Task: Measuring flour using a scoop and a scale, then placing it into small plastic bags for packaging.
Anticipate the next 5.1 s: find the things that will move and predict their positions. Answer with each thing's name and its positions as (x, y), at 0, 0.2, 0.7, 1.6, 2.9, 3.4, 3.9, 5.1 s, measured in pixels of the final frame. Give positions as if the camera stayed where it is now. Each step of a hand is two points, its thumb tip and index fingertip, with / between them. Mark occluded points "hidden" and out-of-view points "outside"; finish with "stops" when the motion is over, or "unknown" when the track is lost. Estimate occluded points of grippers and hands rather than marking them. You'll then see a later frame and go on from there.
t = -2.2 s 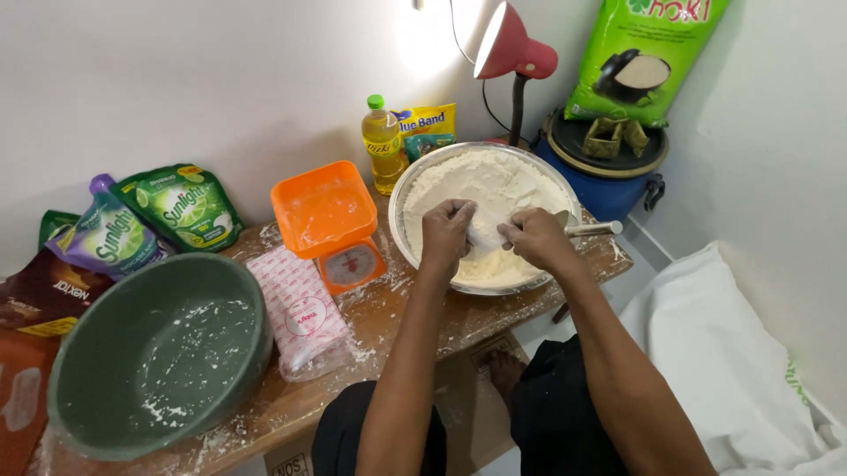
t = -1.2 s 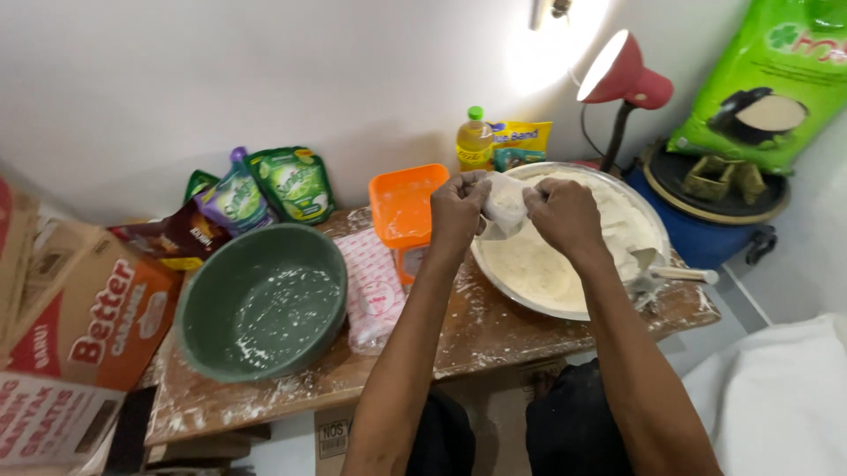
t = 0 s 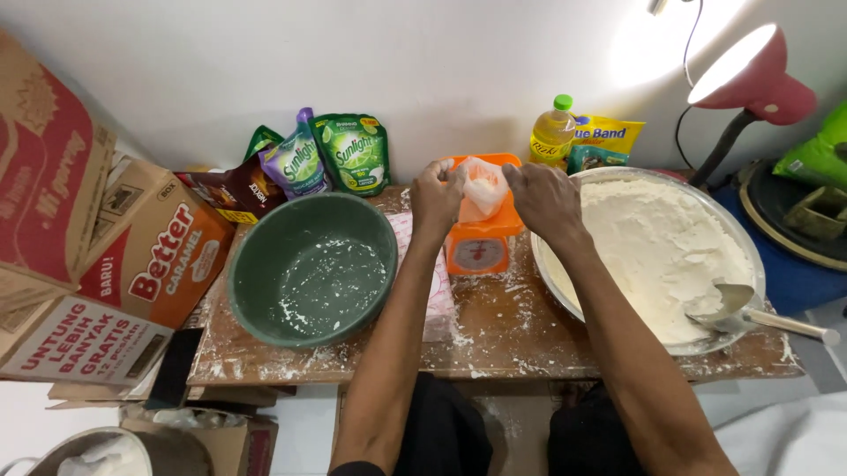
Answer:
small clear plastic bag of flour: (482, 189) (478, 192) (478, 192) (478, 192) (478, 184) (480, 183) (484, 176) (611, 224)
left hand: (462, 166)/(451, 162) (443, 180)/(442, 183) (419, 250)/(427, 246) (433, 260)/(441, 258) (454, 164)/(441, 155) (467, 171)/(458, 165) (469, 166)/(467, 153) (600, 201)/(593, 187)
right hand: (506, 165)/(522, 194) (526, 184)/(536, 196) (575, 232)/(576, 235) (591, 235)/(589, 243) (512, 161)/(517, 171) (497, 173)/(515, 203) (501, 170)/(515, 197) (642, 215)/(642, 238)

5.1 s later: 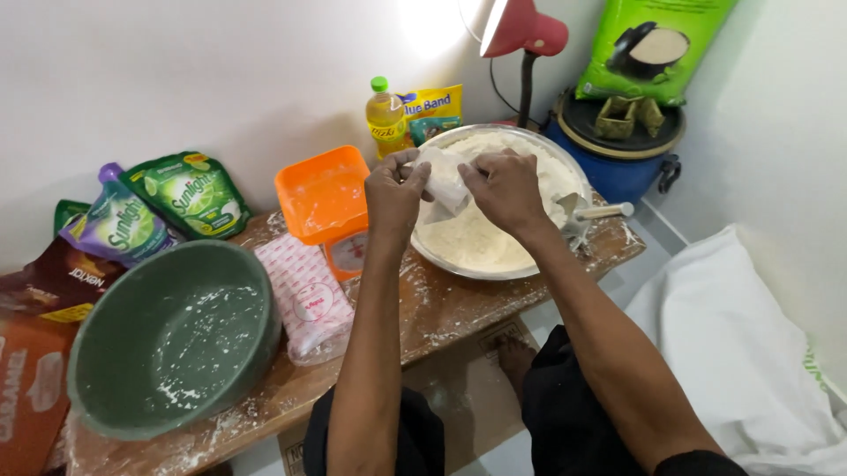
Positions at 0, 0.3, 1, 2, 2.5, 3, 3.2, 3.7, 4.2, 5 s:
small clear plastic bag of flour: (445, 181) (473, 210) (501, 223) (497, 233) (500, 232) (501, 230) (502, 230) (501, 234) (498, 242) (496, 233)
metal flour scoop: (576, 213) (576, 213) (576, 213) (583, 214) (573, 228) (566, 223) (567, 223) (559, 228) (535, 233) (567, 208)
left hand: (425, 163)/(417, 152) (464, 179)/(457, 180) (488, 200)/(487, 210) (483, 209)/(482, 217) (485, 210)/(483, 217) (485, 209)/(485, 216) (487, 208)/(486, 214) (491, 210)/(491, 217) (495, 210)/(498, 217) (487, 203)/(490, 223)
right hand: (462, 163)/(472, 184) (489, 191)/(498, 205) (534, 199)/(546, 204) (623, 220)/(630, 249) (604, 253)/(619, 267) (581, 242)/(597, 252) (585, 243)/(604, 254) (586, 252)/(596, 240) (571, 252)/(575, 247) (642, 222)/(629, 241)

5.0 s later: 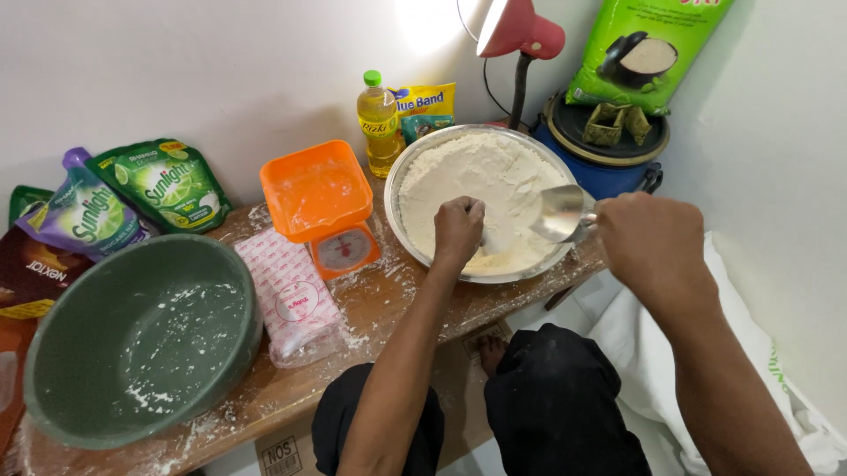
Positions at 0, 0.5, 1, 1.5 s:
metal flour scoop: (565, 214) (558, 219) (591, 219) (591, 219)
left hand: (479, 206)/(482, 226) (480, 206)/(486, 213) (475, 200)/(481, 207) (476, 217)/(477, 207)
right hand: (635, 231)/(621, 249) (587, 232)/(584, 234) (522, 220)/(528, 228) (507, 216)/(512, 232)

